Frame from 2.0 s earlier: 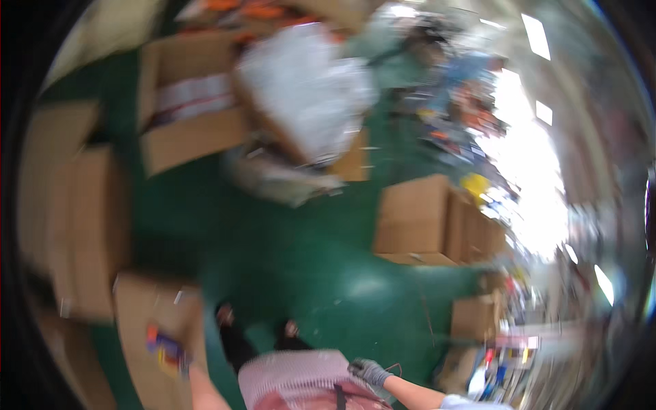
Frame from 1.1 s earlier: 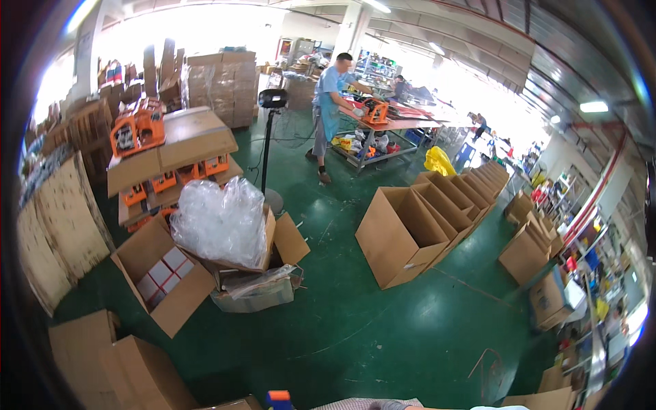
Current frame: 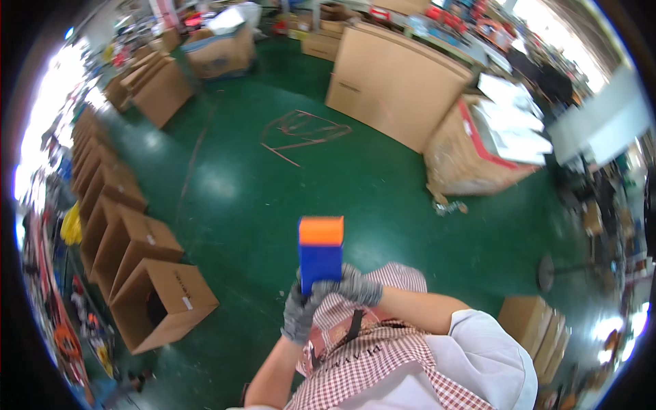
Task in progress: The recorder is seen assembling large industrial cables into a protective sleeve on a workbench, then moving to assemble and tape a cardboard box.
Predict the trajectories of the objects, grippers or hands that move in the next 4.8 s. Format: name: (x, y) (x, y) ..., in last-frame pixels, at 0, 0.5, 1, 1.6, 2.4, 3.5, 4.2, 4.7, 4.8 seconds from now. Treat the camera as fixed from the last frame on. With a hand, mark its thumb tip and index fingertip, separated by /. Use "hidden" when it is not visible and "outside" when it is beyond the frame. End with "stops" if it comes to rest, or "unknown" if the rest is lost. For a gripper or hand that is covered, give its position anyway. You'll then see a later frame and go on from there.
orange and blue tape dispenser: (321, 252) (450, 195) (452, 173) (441, 124) (449, 98) (435, 96) (372, 64) (356, 83) (345, 96)
large brown cardboard box: (393, 90) (393, 90) (393, 90) (393, 90) (410, 64) (366, 75) (318, 87) (315, 95) (314, 100)
left hand: (319, 290)/(314, 277) (404, 189)/(401, 150) (452, 155)/(452, 148) (411, 85)/(410, 81) (406, 68)/(408, 60) (328, 73)/(320, 74) (292, 118)/(281, 116) (285, 117)/(264, 116) (286, 115)/(270, 114)
right hand: (320, 287)/(311, 274) (437, 217)/(450, 194) (442, 196)/(440, 186) (433, 127)/(439, 136) (443, 97)/(446, 100) (433, 100)/(441, 97) (370, 71)/(374, 70) (358, 87)/(358, 80) (350, 97)/(346, 94)

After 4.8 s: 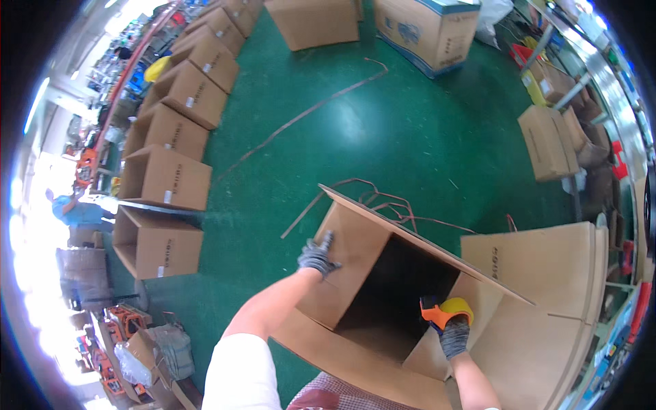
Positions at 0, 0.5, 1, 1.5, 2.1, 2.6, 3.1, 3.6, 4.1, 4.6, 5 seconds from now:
orange and blue tape dispenser: (445, 313) (444, 303) (491, 208) (461, 286) (359, 286) (358, 291) (361, 282) (372, 288) (342, 281) (466, 359) (450, 355)
large brown cardboard box: (392, 297) (395, 290) (392, 276) (377, 289) (369, 274) (348, 271) (348, 271) (351, 275) (367, 283) (379, 301) (427, 315)
left hand: (341, 270)/(330, 238) (348, 358)/(341, 344) (352, 260)/(329, 248) (312, 240)/(311, 242) (327, 237)/(323, 237) (335, 267)/(338, 276) (305, 233)/(305, 236) (333, 246)/(332, 247) (335, 229)/(315, 235) (291, 215)/(268, 200) (438, 324)/(442, 299)
right hand: (443, 326)/(450, 314) (441, 322)/(444, 305) (486, 227)/(494, 227) (437, 301)/(453, 290) (363, 304)/(365, 299) (362, 307)/(366, 302) (361, 291)/(374, 291) (371, 295)/(384, 297) (341, 289)/(357, 291) (470, 368)/(474, 363) (456, 364)/(456, 360)

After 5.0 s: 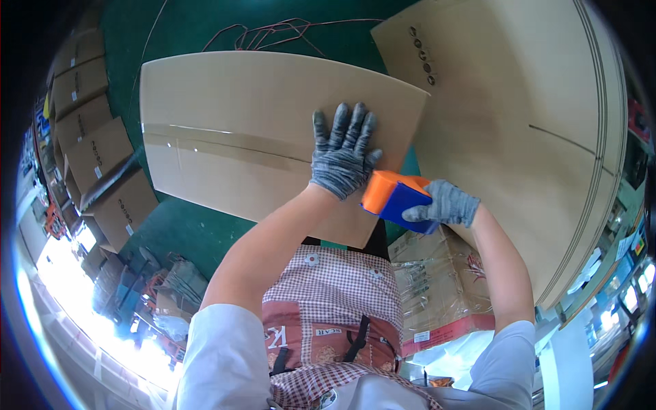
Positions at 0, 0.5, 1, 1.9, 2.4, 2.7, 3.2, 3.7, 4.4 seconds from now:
orange and blue tape dispenser: (400, 201) (443, 203) (440, 204) (348, 53) (184, 42) (205, 176) (250, 231) (211, 220) (181, 217)
large brown cardboard box: (277, 147) (338, 164) (277, 142) (183, 144) (155, 153) (155, 145) (159, 154) stops
left hand: (367, 152)/(355, 112) (387, 166)/(377, 116) (420, 197)/(422, 194) (159, 162)/(166, 170) (182, 200)/(194, 202) (201, 210)/(202, 214) (278, 243)/(279, 235) (276, 259)/(277, 249) (183, 258)/(199, 242)
right hand: (408, 218)/(418, 207) (445, 215)/(456, 205) (423, 196)/(433, 190) (311, 36)/(340, 31) (177, 52)/(199, 41) (203, 193)/(221, 180) (271, 251)/(284, 238) (242, 248)/(248, 230) (204, 244)/(213, 217)

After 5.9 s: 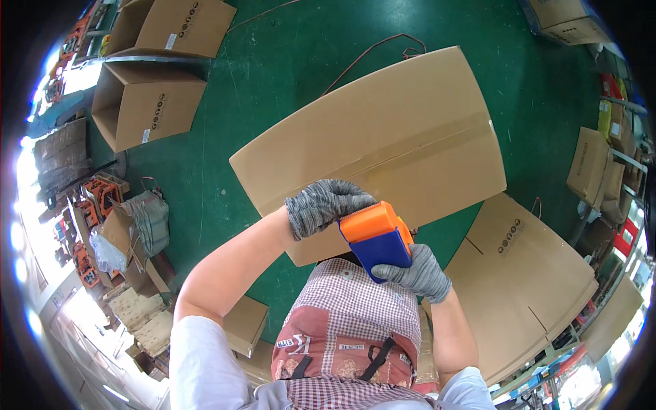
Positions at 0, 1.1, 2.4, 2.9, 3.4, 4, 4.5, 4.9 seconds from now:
orange and blue tape dispenser: (378, 240) (384, 201) (488, 252) (481, 200) (471, 192) (463, 179) (477, 241) (463, 238)
large brown cardboard box: (374, 154) (384, 162) (387, 143) (387, 143) (387, 143) (382, 143) (399, 156) (377, 155)
left hand: (368, 203)/(367, 203) (385, 87)/(360, 78) (435, 216)/(436, 203) (486, 158)/(478, 162) (411, 32)/(404, 37) (407, 39)/(394, 40) (420, 45)/(401, 52) (455, 181)/(466, 173)
right hand: (376, 273)/(380, 253) (382, 218)/(388, 219) (471, 262)/(478, 257) (482, 225)/(481, 211) (475, 208)/(472, 206) (470, 192)/(465, 199) (480, 251)/(476, 249) (461, 240)/(460, 250)

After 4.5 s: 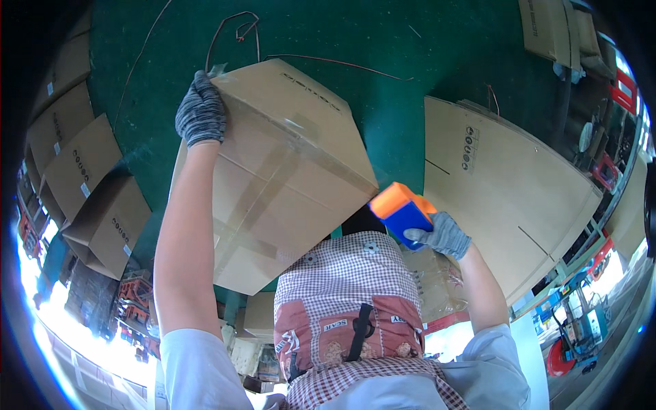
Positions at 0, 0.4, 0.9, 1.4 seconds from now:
orange and blue tape dispenser: (404, 215) (396, 206) (418, 221) (411, 224)
large brown cardboard box: (277, 174) (268, 173) (263, 169) (262, 173)
left hand: (199, 73)/(202, 83) (338, 176)/(346, 160) (377, 173)/(378, 157) (223, 76)/(203, 63)
right hand: (405, 235)/(412, 218) (389, 217)/(402, 214) (409, 232)/(425, 232) (404, 235)/(421, 236)

